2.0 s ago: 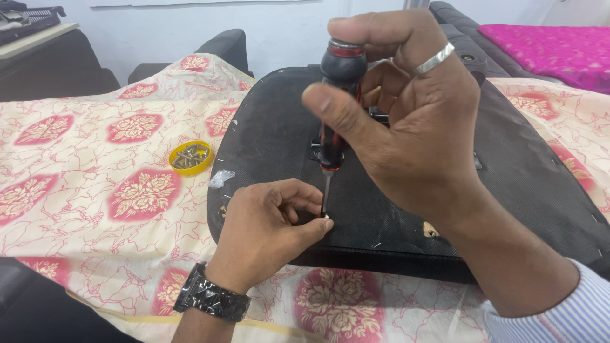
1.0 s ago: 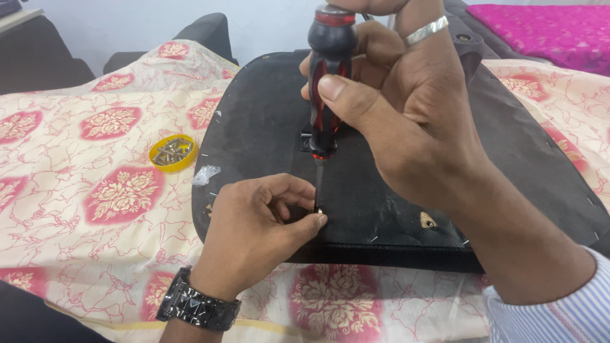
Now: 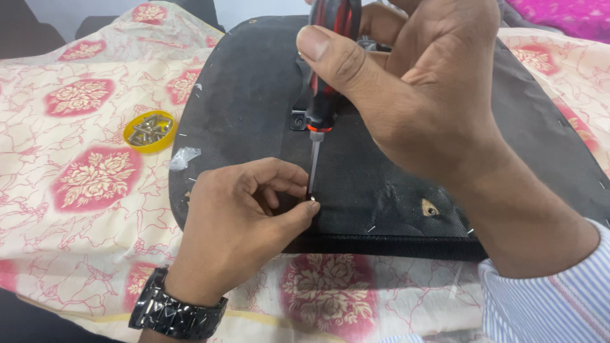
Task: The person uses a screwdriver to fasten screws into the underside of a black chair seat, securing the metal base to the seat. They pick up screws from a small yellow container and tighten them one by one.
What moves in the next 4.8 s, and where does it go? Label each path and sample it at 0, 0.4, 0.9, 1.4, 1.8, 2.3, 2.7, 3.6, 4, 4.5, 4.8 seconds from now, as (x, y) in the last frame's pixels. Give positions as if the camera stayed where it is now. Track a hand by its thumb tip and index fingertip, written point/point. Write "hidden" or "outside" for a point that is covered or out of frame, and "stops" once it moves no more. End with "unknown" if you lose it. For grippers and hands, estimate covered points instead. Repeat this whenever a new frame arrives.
black and red screwdriver: (323, 100) (326, 91) (322, 89) (311, 96) (325, 99) (316, 98) (328, 99) (329, 95) (331, 94) (326, 100) (313, 97)
small silver screw: (312, 200) (312, 194) (314, 192) (311, 194) (319, 193) (316, 194) (323, 193) (318, 194) (320, 195) (315, 195) (311, 193)
right hand: (322, 42)/(327, 13) (329, 44)/(339, 16) (313, 50)/(342, 41) (315, 54)/(336, 60) (336, 49)/(346, 61) (321, 54)/(336, 52) (327, 43)/(330, 62) (328, 33)/(328, 53) (335, 35)/(328, 54) (341, 36)/(336, 55) (319, 38)/(329, 36)

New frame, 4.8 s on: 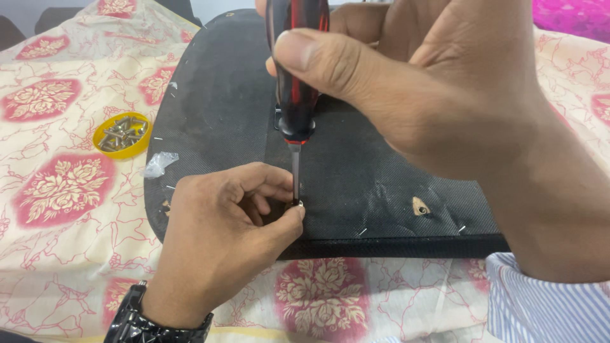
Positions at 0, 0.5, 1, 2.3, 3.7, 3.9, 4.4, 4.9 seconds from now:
black and red screwdriver: (297, 110) (295, 109) (303, 109) (322, 85) (315, 105) (311, 110) (316, 122) (304, 134)
small silver screw: (299, 204) (300, 202) (304, 200) (330, 199) (319, 199) (313, 204) (315, 223) (308, 222)
left hand: (298, 209)/(292, 187) (294, 210)/(290, 192) (296, 210)/(289, 196) (304, 218)/(292, 197) (300, 211)/(293, 188) (301, 209)/(293, 190) (304, 219)/(300, 198) (305, 214)/(303, 194)
right hand: (302, 50)/(313, 47) (285, 49)/(312, 65) (288, 45)/outside (259, 52)/outside (301, 53)/outside (282, 57)/outside (311, 40)/(347, 10) (307, 70)/outside

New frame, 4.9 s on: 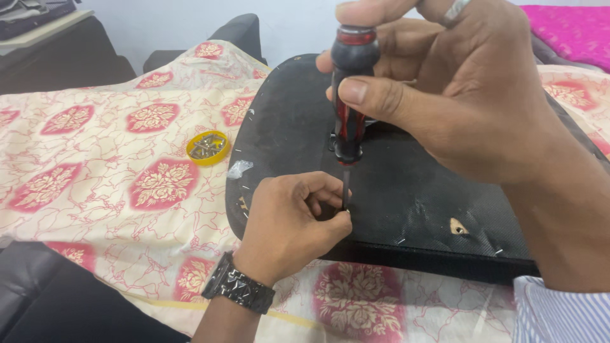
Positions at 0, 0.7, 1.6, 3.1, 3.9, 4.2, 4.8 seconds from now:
black and red screwdriver: (350, 135) (353, 135) (357, 133) (353, 139) (360, 135) (357, 136) (392, 154)
left hand: (344, 213)/(343, 196) (344, 208)/(343, 195) (343, 212)/(341, 198) (342, 213)/(339, 198) (341, 213)/(339, 199) (343, 214)/(341, 199) (249, 144)/(253, 136)
right hand: (355, 91)/(362, 31) (327, 94)/(352, 33) (327, 101)/(358, 27) (323, 100)/(358, 32) (334, 90)/(376, 20) (325, 94)/(371, 21) (421, 108)/(424, 110)

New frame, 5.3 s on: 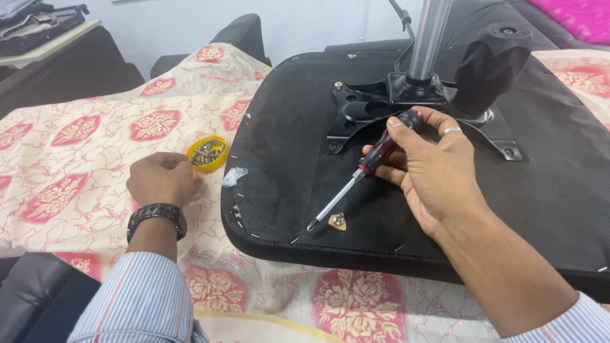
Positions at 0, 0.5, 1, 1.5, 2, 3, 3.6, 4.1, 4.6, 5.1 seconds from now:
small silver screw: hidden hidden hidden hidden hidden (177, 122) (149, 103) (182, 144) (218, 205) (225, 205)
left hand: (187, 165)/(188, 162) (194, 158)/(192, 154) (212, 143)/(209, 140) (221, 143)/(215, 141) (220, 143)/(201, 141) (167, 115)/(174, 112) (132, 99)/(149, 104) (170, 143)/(174, 143) (211, 205)/(214, 194) (224, 209)/(212, 198)

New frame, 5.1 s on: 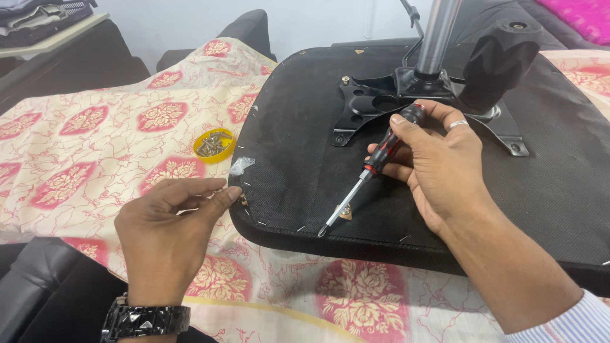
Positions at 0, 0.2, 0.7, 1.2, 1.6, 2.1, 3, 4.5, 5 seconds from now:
black and red screwdriver: (376, 163) (368, 159) (352, 166) (349, 166) (353, 163) (334, 141) (233, 122) (232, 111) (214, 116)
small silver screw: (233, 191) (236, 190) (243, 190) (239, 192) (247, 189) (242, 186) (246, 187) (239, 195) (242, 192)
left hand: (232, 194)/(219, 183) (222, 188)/(213, 180) (239, 196)/(241, 179) (234, 199)/(231, 183) (244, 195)/(239, 181) (247, 192)/(230, 165) (250, 194)/(216, 153) (245, 199)/(201, 157) (250, 199)/(205, 155)
right hand: (398, 117)/(414, 105) (393, 113)/(413, 100) (372, 119)/(394, 107) (372, 118)/(393, 103) (375, 117)/(395, 101) (349, 89)/(377, 62) (212, 88)/(234, 39) (205, 66)/(226, 40) (160, 90)/(193, 51)

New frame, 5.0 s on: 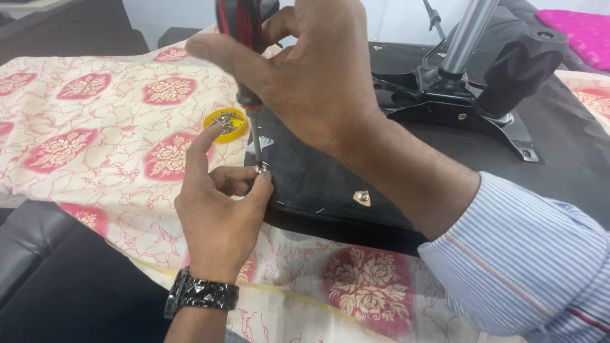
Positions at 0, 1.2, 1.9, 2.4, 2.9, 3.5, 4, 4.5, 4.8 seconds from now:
black and red screwdriver: (247, 81) (241, 88) (222, 92) (223, 91) (225, 81) (226, 77) (233, 75) (220, 80) (214, 75)
left hand: (263, 179)/(219, 129) (268, 177)/(219, 142) (263, 175)/(204, 128) (268, 181)/(198, 130) (268, 177)/(201, 127) (262, 174)/(196, 129) stops
right hand: (196, 44)/(234, 7) (219, 42)/(227, 69) (170, 64)/(199, 33) (184, 51)/(182, 3) (182, 42)/outside (198, 37)/outside (193, 34)/outside (194, 52)/outside (191, 28)/outside

